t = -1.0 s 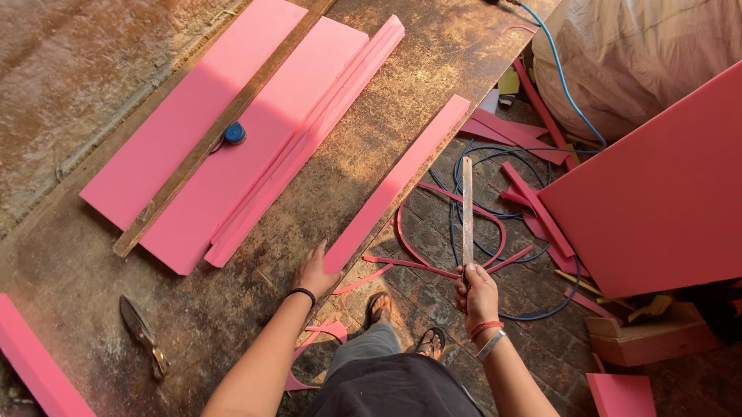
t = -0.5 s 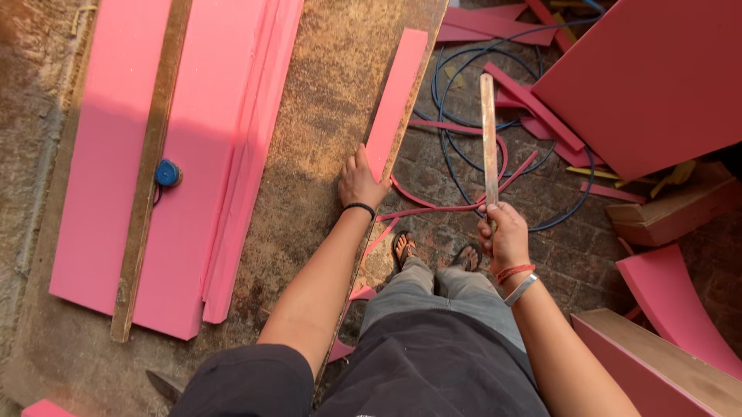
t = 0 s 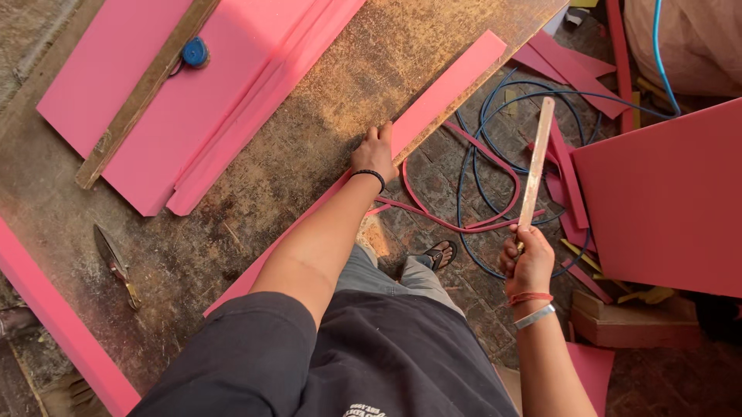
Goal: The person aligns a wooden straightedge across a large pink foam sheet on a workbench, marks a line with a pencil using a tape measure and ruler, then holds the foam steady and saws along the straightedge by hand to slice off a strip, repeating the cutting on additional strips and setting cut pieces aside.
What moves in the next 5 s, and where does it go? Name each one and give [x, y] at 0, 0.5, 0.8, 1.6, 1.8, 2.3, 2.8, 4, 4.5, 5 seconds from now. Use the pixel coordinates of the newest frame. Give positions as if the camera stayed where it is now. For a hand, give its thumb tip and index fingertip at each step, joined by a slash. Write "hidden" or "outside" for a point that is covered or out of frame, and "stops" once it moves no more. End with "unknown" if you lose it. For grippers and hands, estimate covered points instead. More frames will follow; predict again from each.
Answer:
long metal saw blade: [537, 168] [619, 141] [647, 165] [509, 118] [512, 108] [517, 58] [506, 61] [457, 97] [448, 90] [412, 148]
long pink foam strip: [400, 137] [405, 134] [410, 128] [437, 113] [444, 106] [423, 126] [423, 126] [412, 145] [399, 150] [392, 154]
left hand: [395, 171]/[386, 121] [394, 172]/[389, 122] [396, 172]/[387, 119] [433, 130]/[426, 82] [449, 118]/[441, 69] [490, 57]/[503, 26] [491, 56]/[503, 26] [439, 102]/[451, 71] [441, 97]/[449, 67] [451, 88]/[455, 59]
right hand: [524, 226]/[515, 230] [586, 214]/[574, 218] [599, 233]/[588, 232] [480, 170]/[470, 166] [483, 159]/[471, 156] [477, 115]/[464, 119] [467, 115]/[454, 124] [437, 144]/[427, 152] [413, 158]/[404, 167] [383, 195]/[374, 203]

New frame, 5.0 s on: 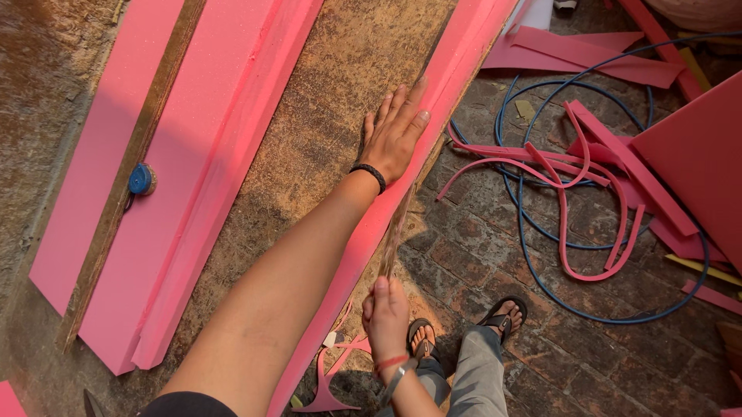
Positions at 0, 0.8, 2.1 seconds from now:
long metal saw blade: [406, 197] [395, 217] [398, 202]
long pink foam strip: [383, 211] [366, 255] [374, 225]
left hand: [424, 112]/[419, 78] [383, 204]/[384, 165] [375, 216]/[372, 176]

